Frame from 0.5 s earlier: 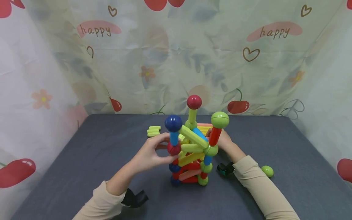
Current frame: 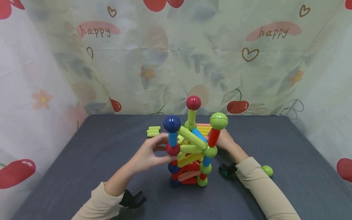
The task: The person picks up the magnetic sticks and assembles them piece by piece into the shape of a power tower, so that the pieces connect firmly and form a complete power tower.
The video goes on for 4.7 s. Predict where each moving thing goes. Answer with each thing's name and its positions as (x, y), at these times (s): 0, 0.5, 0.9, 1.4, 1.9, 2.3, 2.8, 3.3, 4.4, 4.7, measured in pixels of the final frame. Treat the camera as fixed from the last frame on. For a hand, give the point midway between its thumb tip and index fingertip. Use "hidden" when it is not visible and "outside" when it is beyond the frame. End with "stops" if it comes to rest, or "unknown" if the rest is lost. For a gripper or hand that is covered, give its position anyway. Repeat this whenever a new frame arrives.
long pink magnetic stick: (203, 125) (206, 131) (211, 119) (214, 113) (216, 112) (209, 119) (205, 124) (204, 124) (201, 125) (201, 125)

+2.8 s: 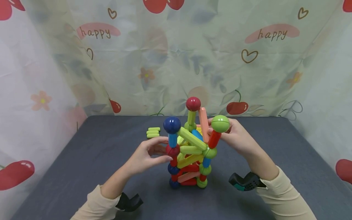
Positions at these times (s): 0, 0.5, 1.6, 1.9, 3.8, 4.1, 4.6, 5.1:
left hand: (172, 148) (172, 149) (172, 148) (172, 148) (173, 138) (173, 134) (171, 132) (171, 130)
right hand: (206, 127) (205, 127) (201, 128) (202, 128) (205, 135) (207, 136) (209, 134) (212, 122)

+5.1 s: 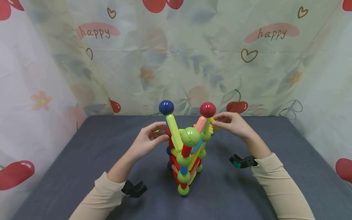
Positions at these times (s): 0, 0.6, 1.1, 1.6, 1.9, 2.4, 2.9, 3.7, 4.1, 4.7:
long yellow magnetic stick: (213, 123) (200, 108) (193, 115) (190, 118) stops
left hand: (170, 130) (172, 129) (172, 129) (172, 130) (172, 129) (167, 121) (167, 110) (172, 122) (172, 127) (169, 124)
right hand: (211, 122) (205, 114) (196, 121) (194, 124) (194, 122) (194, 122) (194, 122) (194, 122) (200, 123) (208, 136)

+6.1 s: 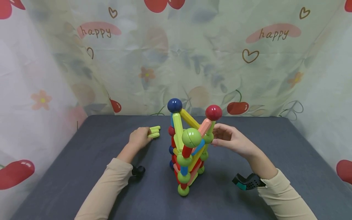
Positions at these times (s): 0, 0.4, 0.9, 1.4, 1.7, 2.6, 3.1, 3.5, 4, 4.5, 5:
short lime green magnetic stick: (153, 136) (155, 118) (169, 115) (181, 121) (181, 121) (181, 120) (181, 117) stops
short lime green magnetic stick: (155, 131) (155, 131) (155, 131) (155, 131) (155, 131) (155, 131) (155, 131) (155, 131) (153, 132) (154, 135) (153, 118)
left hand: (152, 136) (153, 122) (168, 116) (179, 120) (180, 120) (179, 120) (175, 113) (160, 121) (154, 133) (154, 135) (157, 118)
right hand: (208, 136) (208, 136) (208, 136) (208, 136) (211, 134) (194, 136) (194, 137) (193, 142) (198, 136) (202, 132) (202, 132)

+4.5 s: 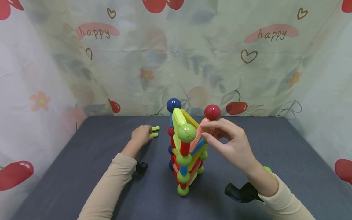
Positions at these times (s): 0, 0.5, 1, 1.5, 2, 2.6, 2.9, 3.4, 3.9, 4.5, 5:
short lime green magnetic stick: (153, 135) (152, 119) (175, 89) (195, 102) (193, 104) (193, 108) stops
short lime green magnetic stick: (155, 128) (155, 128) (155, 128) (155, 128) (155, 128) (155, 128) (155, 128) (155, 128) (155, 129) (155, 130) (148, 100)
left hand: (154, 135) (156, 118) (177, 92) (194, 102) (193, 104) (192, 106) (192, 103) (163, 109) (157, 130) (155, 129) (149, 102)
right hand: (202, 132) (201, 132) (201, 132) (201, 132) (212, 121) (214, 114) (214, 113) (210, 121) stops

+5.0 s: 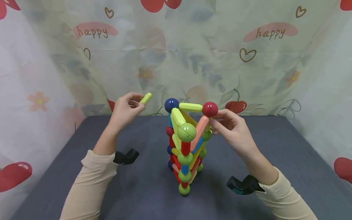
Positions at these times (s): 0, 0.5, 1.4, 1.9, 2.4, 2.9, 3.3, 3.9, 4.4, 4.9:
colorful magnetic stick and ball tower: (188, 148) (188, 148) (188, 149) (186, 145) (186, 143) (184, 142) stops
long pink magnetic stick: (199, 133) (199, 133) (199, 133) (196, 129) (189, 132) (186, 133) stops
long yellow magnetic stick: (190, 119) hidden hidden hidden hidden (187, 111) stops
short lime green magnetic stick: (178, 116) (178, 116) (178, 116) (178, 109) (177, 103) (176, 107) stops
short lime green magnetic stick: (145, 100) (191, 110) (201, 120) (193, 118) (190, 117) (186, 119) (183, 118) stops
left hand: (147, 102) (190, 113) (202, 123) (196, 122) (188, 120) (177, 120) (174, 118) stops
right hand: (209, 119) (209, 118) (209, 120) (208, 121) (208, 124) (206, 127) (209, 121) (204, 130) (202, 129) (205, 129)

